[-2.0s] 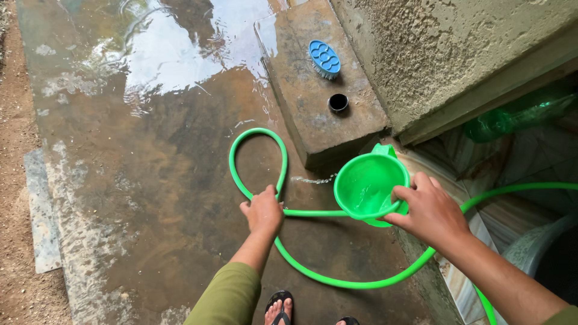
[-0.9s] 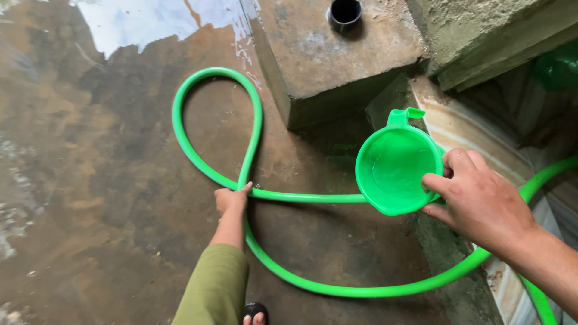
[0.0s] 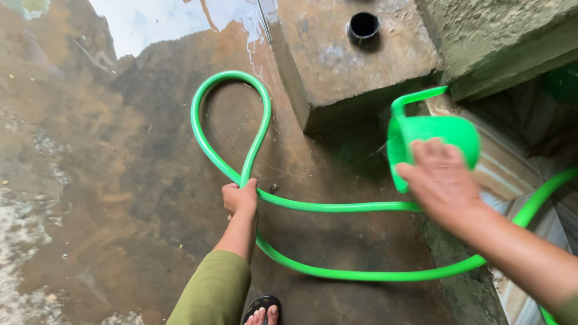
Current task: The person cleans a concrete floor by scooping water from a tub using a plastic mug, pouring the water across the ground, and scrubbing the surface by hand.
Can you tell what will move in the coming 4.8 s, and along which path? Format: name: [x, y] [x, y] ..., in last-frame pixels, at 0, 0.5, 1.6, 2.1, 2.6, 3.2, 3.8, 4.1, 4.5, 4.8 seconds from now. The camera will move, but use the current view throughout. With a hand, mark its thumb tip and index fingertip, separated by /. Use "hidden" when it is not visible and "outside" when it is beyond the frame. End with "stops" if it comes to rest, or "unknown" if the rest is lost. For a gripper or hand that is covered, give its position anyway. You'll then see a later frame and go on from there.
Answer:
green plastic mug: [430, 140] [445, 143] outside outside outside outside outside [409, 225] [397, 255] [441, 269]
green garden hose: [247, 185] [245, 171] [482, 229] stops
left hand: [255, 181]/[237, 186] [254, 173]/[234, 174] [519, 225]/[524, 215] outside [564, 287]/[548, 276] [556, 294]/outside outside/[547, 251] [446, 188]/[431, 181] [422, 213]/[422, 204] [450, 213]/[448, 203]
right hand: [416, 178]/[408, 175] [430, 186]/[427, 179] outside outside outside outside outside [403, 268]/[416, 290] [385, 261]/[380, 283] [419, 280]/[422, 305]

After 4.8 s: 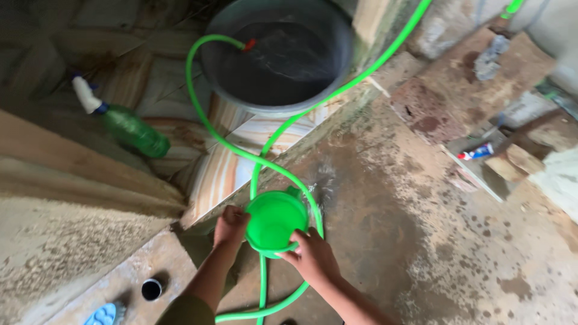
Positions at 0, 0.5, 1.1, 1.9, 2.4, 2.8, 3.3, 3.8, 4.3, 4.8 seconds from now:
green plastic mug: [275, 222] [319, 239] [336, 236] [426, 277] [451, 273] [434, 225] [359, 154] [319, 99] [316, 56] [305, 88]
left hand: [249, 215]/[245, 213] [318, 215]/[311, 207] [321, 221]/[308, 227] [430, 268]/[411, 263] [419, 261]/[407, 260] [398, 221]/[389, 225] [332, 163]/[329, 169] [292, 119]/[289, 130] [285, 121]/[273, 114] [292, 120]/[285, 118]
right hand: [279, 252]/[290, 241] [324, 244]/[327, 249] [345, 258]/[350, 254] [445, 292]/[428, 292] [458, 308]/[459, 300] [440, 266]/[445, 249] [366, 184]/[376, 162] [323, 120]/[331, 99] [321, 76]/[324, 61] [307, 100]/[306, 93]

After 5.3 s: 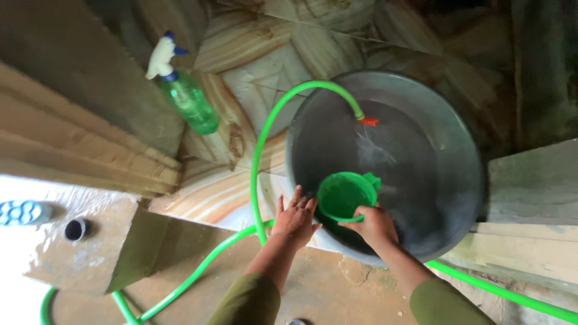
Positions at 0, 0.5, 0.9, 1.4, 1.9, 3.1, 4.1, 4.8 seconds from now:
green plastic mug: [347, 196] [321, 215] outside outside outside outside outside outside
left hand: [319, 227]/[316, 198] [236, 255]/[235, 251] outside outside outside outside outside outside
right hand: [343, 227]/[356, 218] [319, 257]/[332, 250] outside outside outside outside outside outside

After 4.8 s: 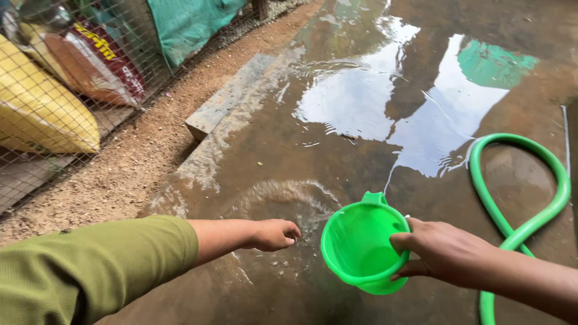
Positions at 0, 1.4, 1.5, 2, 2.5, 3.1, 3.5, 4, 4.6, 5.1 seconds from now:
green plastic mug: [366, 246] [365, 268] [362, 264] [363, 215] [411, 247] [575, 316] outside hidden hidden hidden
left hand: [292, 244]/[299, 238] [282, 211]/[283, 218] [287, 209]/[289, 212] [313, 199]/[320, 203] [345, 204]/[350, 206] [484, 232]/[475, 235] outside outside unknown
right hand: [398, 282]/[403, 256] [369, 266]/[388, 256] [356, 246]/[381, 242] [379, 234]/[387, 213] [407, 211]/[431, 227] outside outside unknown

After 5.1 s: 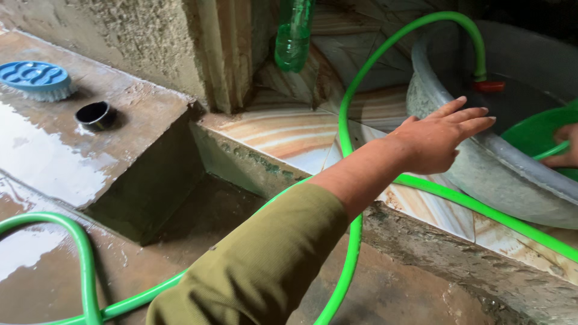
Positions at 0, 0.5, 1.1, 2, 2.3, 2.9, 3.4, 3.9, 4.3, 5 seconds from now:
green plastic mug: [540, 137] [506, 118] [504, 122] [360, 135] [251, 217] [141, 317] outside outside outside outside
left hand: [440, 148]/[490, 122] [444, 159]/[492, 121] [435, 156]/[480, 118] [264, 181]/[276, 151] [197, 221]/[208, 192] outside/[109, 301] outside/[57, 315] outside outside outside
right hand: [526, 166]/[524, 145] [519, 165]/[513, 145] [514, 145]/[529, 152] [400, 166]/[411, 152] [293, 258]/[302, 230] outside/[194, 309] outside/[126, 318] outside outside outside

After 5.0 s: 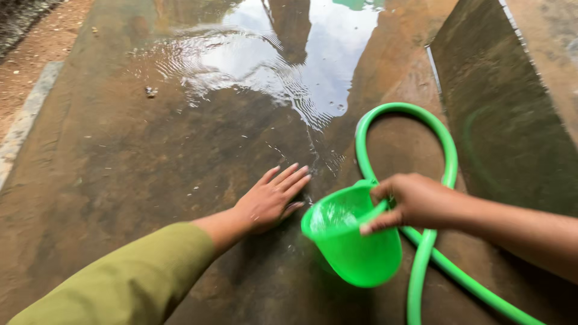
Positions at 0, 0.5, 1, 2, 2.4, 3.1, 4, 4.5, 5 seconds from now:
green plastic mug: [354, 233] [388, 143] [424, 199] [448, 147] [440, 136] [424, 68] [302, 47] [265, 93] [261, 68]
left hand: [299, 206]/[306, 176] [324, 163]/[321, 131] [336, 181]/[343, 159] [354, 133]/[361, 119] [363, 120]/[376, 100] [315, 67]/[306, 42] [239, 81]/[233, 53] [237, 150]/[254, 123] [212, 128]/[222, 101]
right hand: [364, 234]/[384, 209] [406, 169]/[428, 156] [439, 236]/[455, 200] [474, 180]/[489, 156] [445, 139]/[466, 129] [444, 71]/[459, 71] [322, 55]/[331, 43] [246, 82]/[270, 69] [271, 68]/[282, 58]

